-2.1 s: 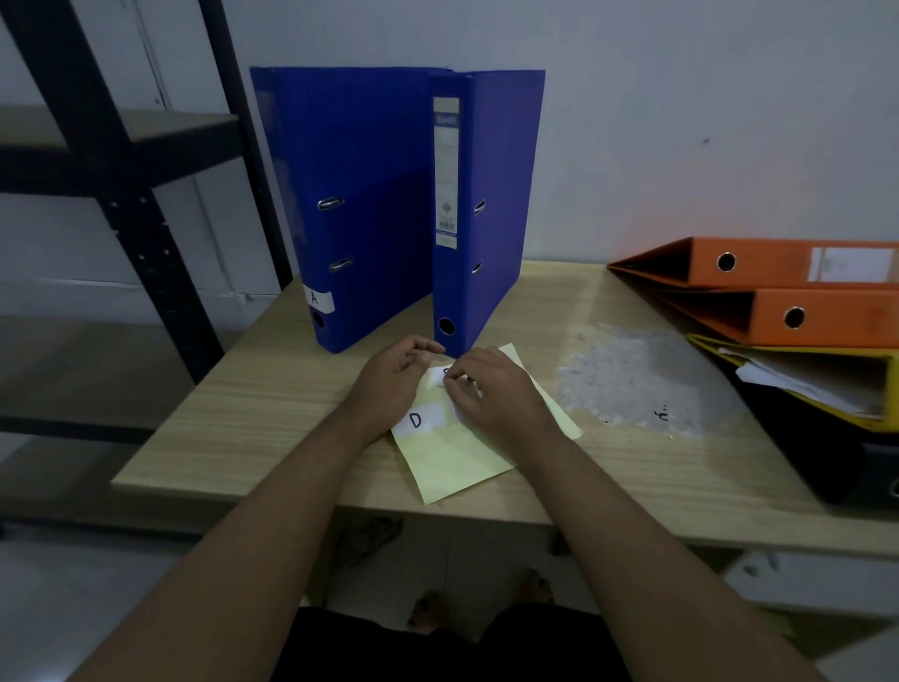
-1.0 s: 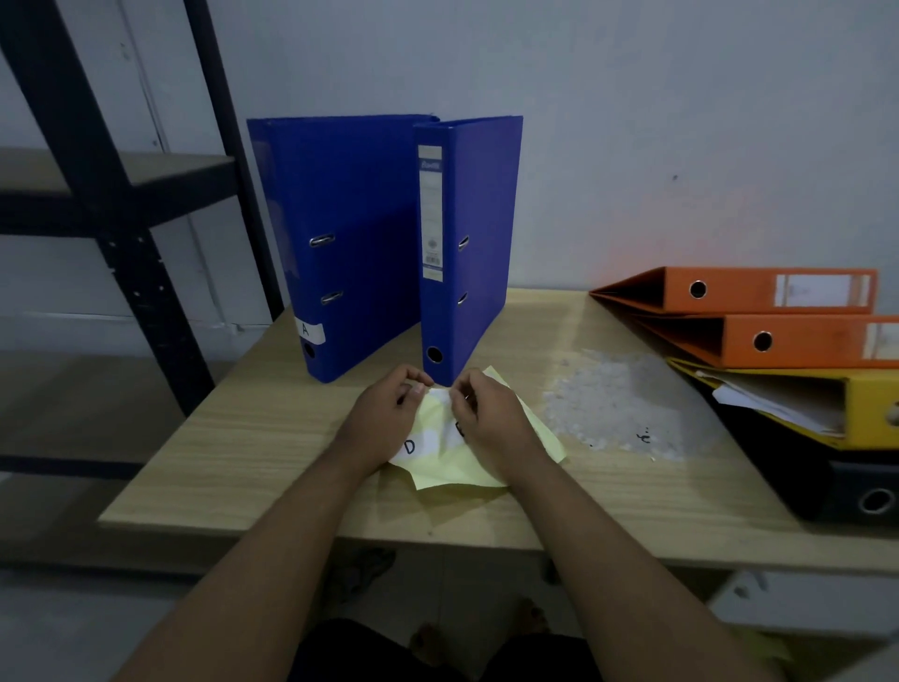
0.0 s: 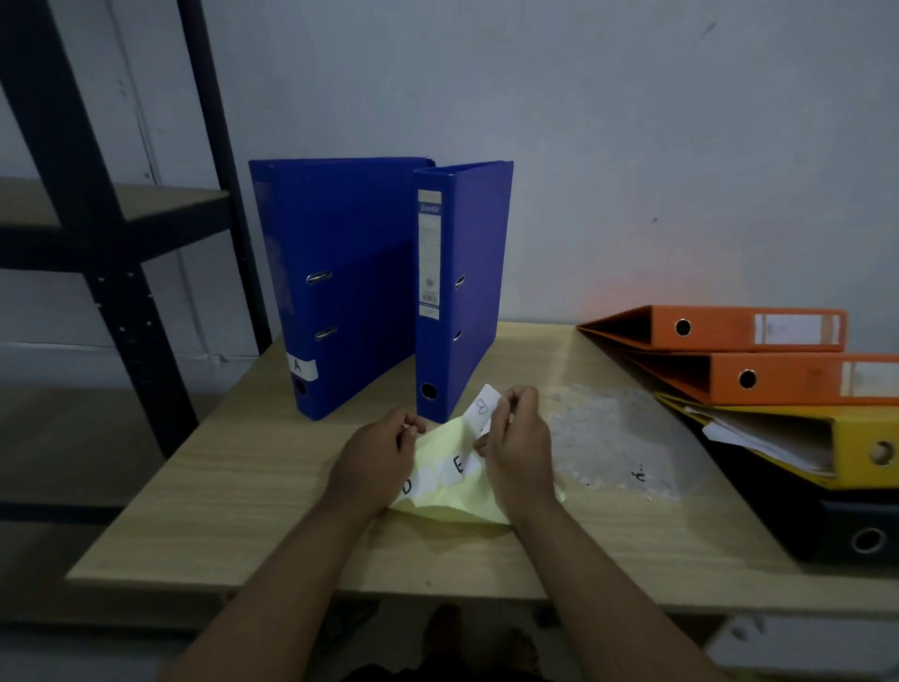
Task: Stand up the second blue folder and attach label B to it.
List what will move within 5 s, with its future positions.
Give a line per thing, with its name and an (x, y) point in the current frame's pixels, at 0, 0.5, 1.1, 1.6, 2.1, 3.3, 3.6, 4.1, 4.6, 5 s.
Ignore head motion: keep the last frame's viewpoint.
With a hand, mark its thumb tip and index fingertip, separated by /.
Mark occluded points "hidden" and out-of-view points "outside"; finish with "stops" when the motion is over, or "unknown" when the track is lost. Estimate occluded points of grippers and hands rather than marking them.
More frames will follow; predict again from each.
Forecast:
white label B: (482, 408) (444, 415) (443, 427) (440, 374) (430, 366) stops
yellow label backing sheet: (461, 478) (442, 513) stops
left hand: (407, 428)/(419, 434) (430, 419)/(445, 436) (428, 422)/(433, 425) (419, 376)/(426, 378) (414, 366)/(418, 364) (413, 370)/(409, 358) (413, 370)/(410, 358) (413, 370)/(410, 358) (414, 369)/(410, 358) (421, 373)/(415, 353)
right hand: (507, 397)/(503, 407) (447, 417)/(453, 417) (434, 441)/(436, 413) (443, 373)/(453, 364) (444, 372)/(445, 369) (447, 375)/(449, 373) (446, 375)/(449, 374) (446, 375)/(449, 376) (446, 375)/(451, 375) (436, 374)/(466, 340)

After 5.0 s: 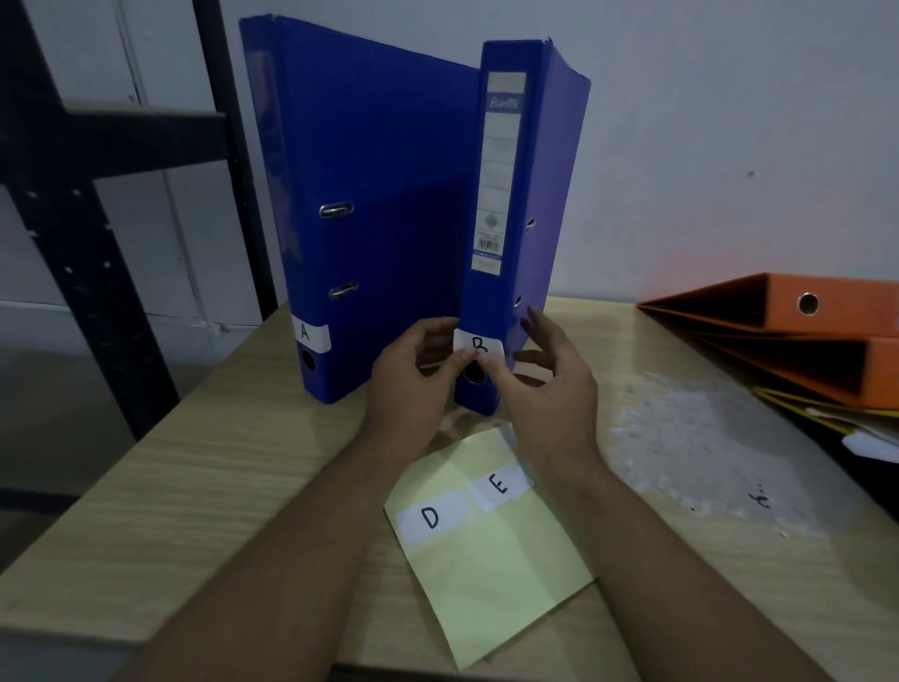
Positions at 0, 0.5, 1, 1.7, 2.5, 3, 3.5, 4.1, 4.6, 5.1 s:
slim blue binder: (517, 226) (512, 228) (510, 229) (517, 230) (513, 228) (513, 228) (497, 224) (520, 227) stops
left hand: (467, 348)/(458, 322) (458, 355)/(464, 330) (452, 355)/(458, 329) (457, 356)/(460, 336) (504, 385)/(475, 319) (499, 386)/(473, 322) (495, 382)/(469, 325) (499, 383)/(473, 323) (507, 384)/(483, 320) (505, 383)/(471, 331)
right hand: (489, 350)/(528, 307) (500, 359)/(521, 314) (498, 358)/(519, 319) (502, 357)/(521, 325) (511, 347)/(516, 331) (512, 359)/(512, 352) (508, 356)/(514, 343) (505, 341)/(522, 306) (511, 345)/(515, 315) (496, 368)/(527, 307)

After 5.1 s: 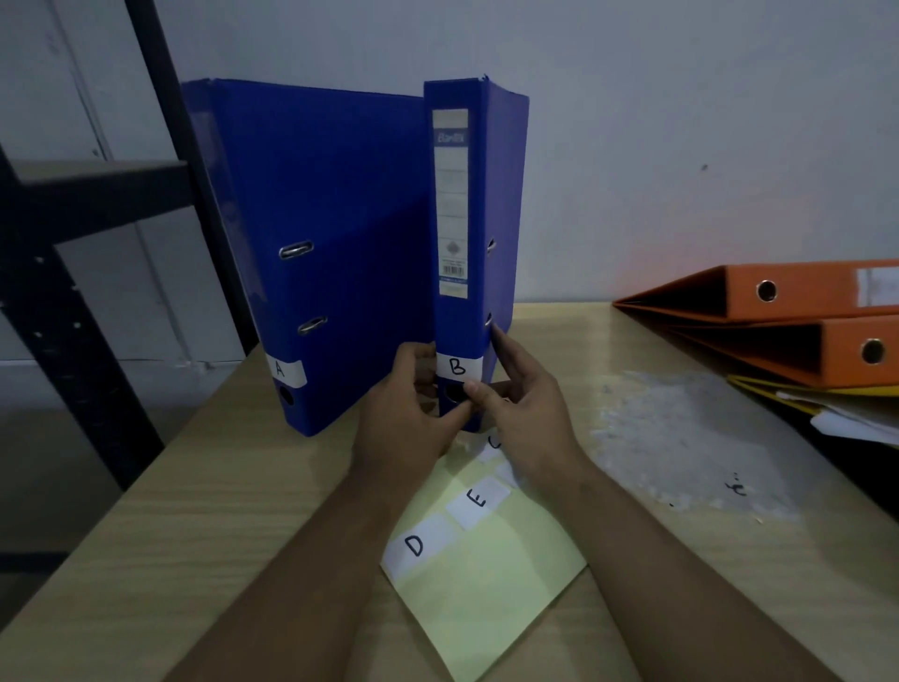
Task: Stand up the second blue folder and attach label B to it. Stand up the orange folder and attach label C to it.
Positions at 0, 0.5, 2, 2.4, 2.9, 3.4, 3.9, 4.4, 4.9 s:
orange binder: (789, 290) (789, 290) (789, 290) (789, 290) (789, 290) (809, 293) (785, 292) (767, 304) (731, 251)
left hand: (478, 398)/(440, 351) (469, 391)/(443, 343) (465, 395)/(442, 427) (608, 371)/(578, 412) (754, 308)/(718, 264) (760, 291)/(725, 274) (715, 295)/(695, 296) (661, 312)/(647, 321) (630, 362)/(613, 351)
right hand: (469, 385)/(494, 322) (476, 394)/(484, 333) (539, 415)/(523, 395) (718, 329)/(712, 314) (867, 264)/(889, 229) (860, 282)/(877, 257) (865, 289)/(875, 285) (743, 310)/(739, 331) (693, 291)/(710, 276)

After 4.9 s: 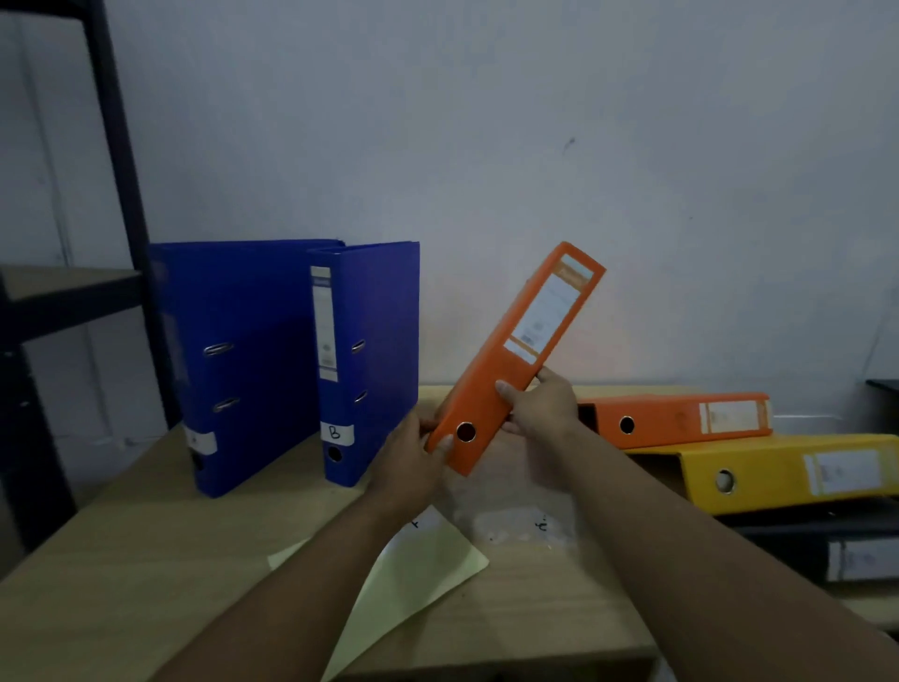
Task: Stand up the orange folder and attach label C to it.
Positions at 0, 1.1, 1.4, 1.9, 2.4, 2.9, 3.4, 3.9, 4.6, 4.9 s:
yellow label backing sheet: (391, 579) (386, 589) (387, 588) (396, 577) (428, 564) (430, 557) (429, 574) (430, 576) (436, 568) (436, 567)
orange binder: (517, 357) (461, 373) stops
white label C: (404, 519) (404, 519) (404, 519) (404, 519) (459, 494) (459, 486) (447, 495) (445, 500) (481, 478) (493, 474)
left hand: (454, 431)/(445, 424) (422, 518)/(411, 485) (421, 526)/(411, 497) (424, 506)/(425, 487) (446, 482)/(443, 498) (432, 476)/(445, 482) (428, 483)/(438, 468) (428, 484)/(433, 472) (428, 489)/(439, 492) (431, 489)/(441, 494)
right hand: (497, 382)/(514, 372) (466, 407)/(485, 380) (464, 409)/(481, 381) (493, 431)/(508, 416) (469, 494)/(474, 476) (478, 483)/(487, 467) (433, 510)/(445, 488) (446, 498)/(448, 498) (504, 463)/(501, 470) (520, 459)/(516, 467)

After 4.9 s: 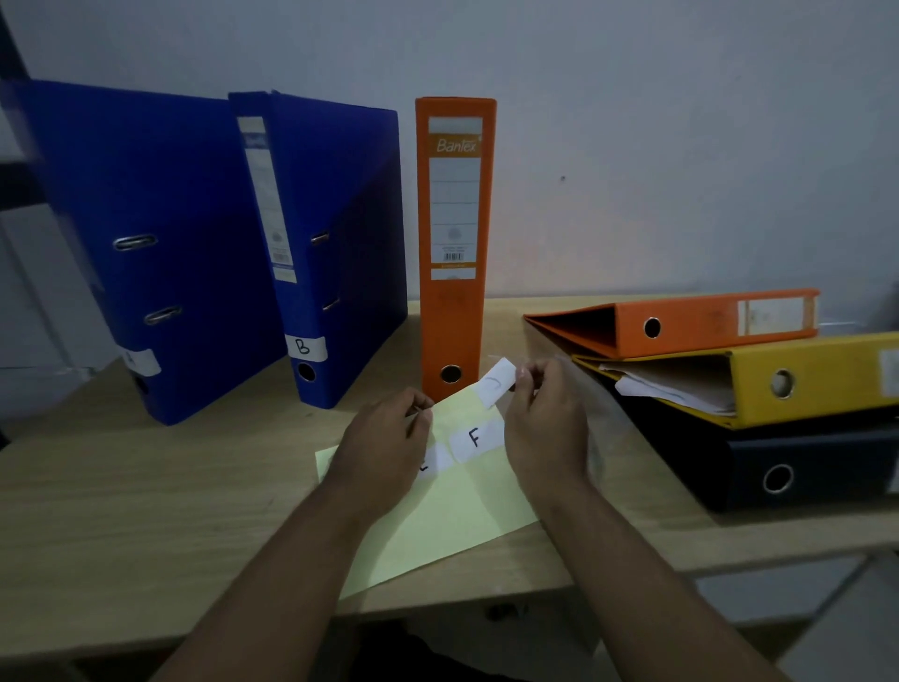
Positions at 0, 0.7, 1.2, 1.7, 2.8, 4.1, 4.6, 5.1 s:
white label C: (494, 382) (450, 374) (452, 379) (460, 333) (451, 350) stops
left hand: (421, 408)/(433, 412) (434, 381)/(456, 373) (428, 380)/(438, 373) (438, 339)/(435, 331) (431, 355)/(426, 350) (431, 356)/(425, 351) (424, 349)/(413, 333) (447, 361)/(429, 326)
right hand: (526, 369)/(522, 379) (449, 393)/(455, 383) (470, 379)/(469, 346) (490, 334)/(488, 325) (469, 352)/(479, 341) (466, 354)/(474, 351) (472, 351)/(488, 343) (459, 355)/(468, 330)

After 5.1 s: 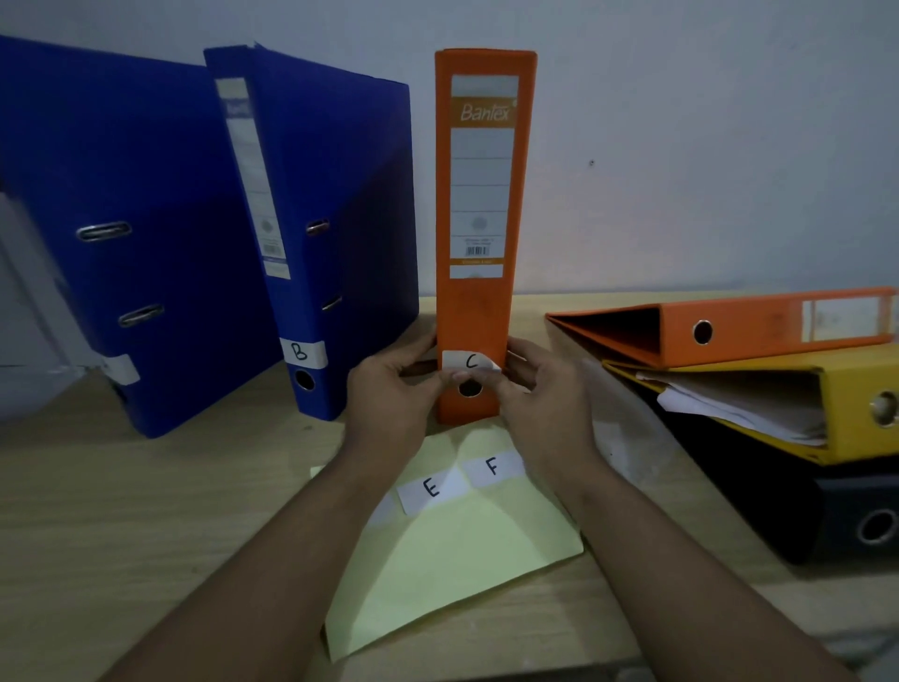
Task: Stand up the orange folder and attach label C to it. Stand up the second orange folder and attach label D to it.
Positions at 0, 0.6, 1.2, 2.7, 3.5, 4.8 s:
orange binder: (478, 239) (475, 241) (474, 243) (449, 244) stops
orange binder: (763, 325) (763, 325) (763, 325) (763, 325) (742, 329) (640, 229)
left hand: (464, 371)/(443, 330) (466, 372)/(446, 331) (432, 351)/(439, 336) (567, 274)/(585, 267) (715, 326)/(661, 277) (611, 352)/(597, 338)
right hand: (478, 364)/(488, 334) (469, 370)/(486, 335) (508, 355)/(492, 344) (672, 236)/(642, 223) (762, 308)/(809, 260) (642, 264)/(653, 236)

